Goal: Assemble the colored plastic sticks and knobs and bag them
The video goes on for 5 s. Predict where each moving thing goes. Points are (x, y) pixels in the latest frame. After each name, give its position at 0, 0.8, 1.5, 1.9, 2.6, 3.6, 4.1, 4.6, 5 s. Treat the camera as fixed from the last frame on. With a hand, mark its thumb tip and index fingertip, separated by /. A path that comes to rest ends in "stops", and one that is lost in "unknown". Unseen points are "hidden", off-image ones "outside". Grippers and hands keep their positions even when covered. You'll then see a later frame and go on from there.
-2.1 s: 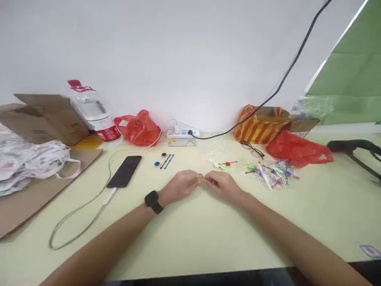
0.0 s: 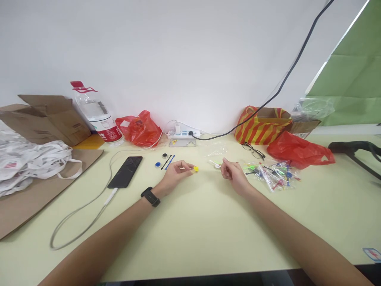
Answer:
yellow plastic stick with knob: (196, 169) (201, 176) (202, 176) (201, 175) (218, 173) (219, 174) (221, 167) stops
black plastic stick: (166, 162) (166, 162) (166, 162) (167, 161) (168, 160) (169, 152) (199, 179) (204, 183) (203, 178)
black round knob: (164, 155) (164, 155) (164, 155) (164, 155) hidden (167, 153) (198, 175) (197, 177) (200, 179)
left hand: (195, 172)/(188, 173) (200, 178)/(185, 175) (199, 177)/(192, 174) (185, 168)/(186, 167) (167, 162)/(170, 160) (171, 153)/(170, 150) (203, 181)/(204, 176) (202, 181)/(200, 177) (204, 184)/(206, 178)
right hand: (223, 159)/(224, 175) (213, 168)/(214, 175) (209, 176)/(207, 174) (205, 189)/(197, 181) (214, 173)/(217, 178) (214, 174)/(212, 174) (206, 177)/(202, 171) (208, 173)/(209, 175) (207, 175)/(209, 178)

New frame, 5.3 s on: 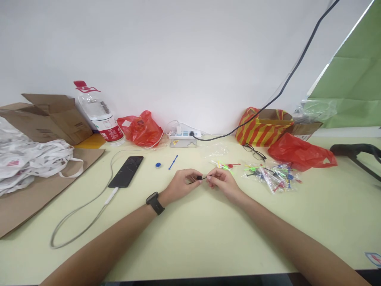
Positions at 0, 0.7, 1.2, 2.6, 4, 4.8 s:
black plastic stick: (201, 179) (198, 178) (201, 181) (197, 172) (199, 176) (197, 170)
black round knob: (199, 178) (200, 179) (201, 181) (197, 172) (198, 176) (196, 170)
left hand: (203, 182)/(203, 178) (199, 180)/(202, 179) (201, 180)/(201, 176) (196, 170)/(197, 169) (198, 176)/(193, 172) (195, 171)/(189, 169)
right hand: (207, 178)/(208, 180) (206, 178)/(206, 180) (209, 174)/(207, 174) (216, 169)/(209, 175) (216, 174)/(226, 192) (216, 168)/(216, 185)

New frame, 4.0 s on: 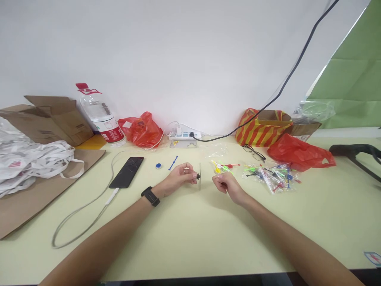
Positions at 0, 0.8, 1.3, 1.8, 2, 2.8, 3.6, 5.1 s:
black plastic stick: (199, 176) (197, 171) (201, 176) (196, 178) (199, 176) (212, 166) stops
black round knob: (198, 176) (196, 171) (200, 177) (199, 176) (201, 176) (215, 167) stops
blue plastic stick: (173, 163) (173, 163) (173, 163) (173, 163) (174, 163) (178, 163) (203, 185) (202, 185)
blue round knob: (158, 165) (158, 165) (158, 165) (158, 165) hidden hidden (195, 190) (202, 186)
left hand: (198, 176)/(193, 173) (195, 172)/(189, 170) (199, 180)/(189, 173) (199, 188)/(198, 176) (182, 163)/(181, 163) (176, 164)/(177, 164) (193, 190)/(198, 185) (196, 184)/(193, 190)
right hand: (216, 175)/(226, 193) (216, 169)/(216, 186) (212, 174)/(210, 173) (204, 191)/(195, 182) (206, 188)/(199, 183) (211, 180)/(208, 174) (211, 183)/(208, 185) (205, 184)/(207, 182)

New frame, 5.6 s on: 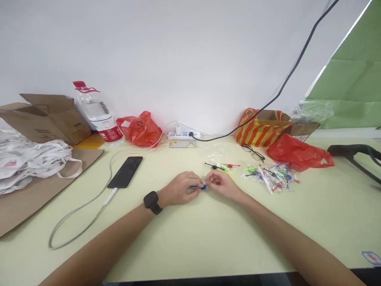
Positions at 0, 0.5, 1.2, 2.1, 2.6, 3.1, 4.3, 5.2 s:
small clear plastic bag: (218, 154) (218, 154) (218, 154) (218, 154) (219, 152) (253, 138) (204, 144) (190, 157)
left hand: (199, 190)/(205, 192) (200, 189)/(205, 177) (186, 165)/(185, 159) (188, 167)/(189, 163) (187, 167)/(188, 163) (206, 152)/(210, 141) (209, 144)/(206, 148) (193, 143)/(195, 148)
right hand: (205, 184)/(206, 183) (211, 173)/(210, 174) (229, 162)/(227, 161) (228, 155)/(227, 154) (230, 150)/(230, 147) (253, 125)/(247, 117) (219, 166)/(198, 134) (207, 177)/(203, 175)

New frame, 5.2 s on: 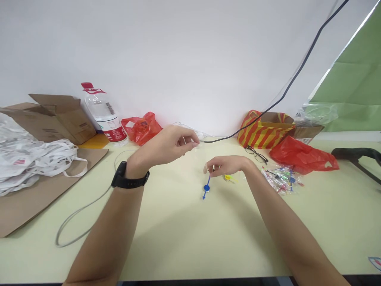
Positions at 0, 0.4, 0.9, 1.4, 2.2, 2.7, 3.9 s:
blue plastic stick: (207, 188) (205, 190) (201, 186) (199, 185) (225, 131) (215, 143) (197, 172)
blue round knob: (207, 188) (206, 187) (201, 186) (201, 185) (223, 132) (213, 144) (197, 174)
small clear plastic bag: (195, 157) (196, 159) hidden hidden (199, 174) (201, 172) (197, 165)
left hand: (198, 144)/(199, 148) (197, 148)/(198, 153) (192, 155)/(196, 159) (193, 160)/(199, 159) (199, 163)/(208, 160) (201, 165)/(211, 161) (198, 152)/(199, 155)
right hand: (211, 178)/(206, 176) (209, 198)/(215, 188) (203, 190)/(196, 178) (207, 188)/(207, 185) (216, 138)/(219, 128) (209, 153)/(209, 142) (228, 172)/(226, 172)

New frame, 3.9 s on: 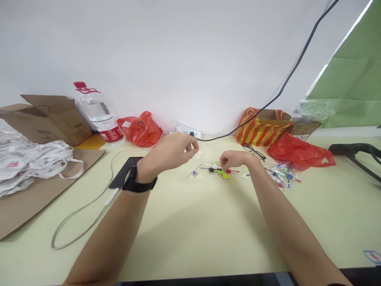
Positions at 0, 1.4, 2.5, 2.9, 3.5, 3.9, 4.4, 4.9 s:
blue plastic stick: (194, 172) (201, 176) (195, 173) (196, 173) (197, 170) (195, 173) (198, 172) (200, 174)
blue round knob: (195, 173) (202, 177) (196, 174) (196, 174) (198, 171) (195, 174) (199, 173) (201, 174)
small clear plastic bag: (194, 164) (203, 171) (197, 168) (197, 168) (198, 166) (196, 167) (199, 167) (200, 169)
white plastic stick with knob: hidden (209, 140) (204, 158) (204, 165) (199, 168) (197, 171) hidden hidden
green plastic stick with knob: (221, 172) (221, 172) (221, 172) (221, 172) (221, 172) (218, 157) (210, 144) (208, 169)
left hand: (195, 151)/(196, 154) (209, 167)/(210, 165) (200, 158)/(199, 160) (195, 159)/(195, 162) (196, 156)/(196, 159) (195, 155)/(196, 158) (199, 155)/(200, 158) (200, 156)/(201, 160)
right hand: (226, 171)/(225, 170) (213, 133)/(211, 134) (209, 150)/(200, 152) (207, 156)/(198, 155) (217, 162)/(214, 160) (215, 148)/(214, 147) (208, 134)/(207, 137) (206, 151)/(203, 154)

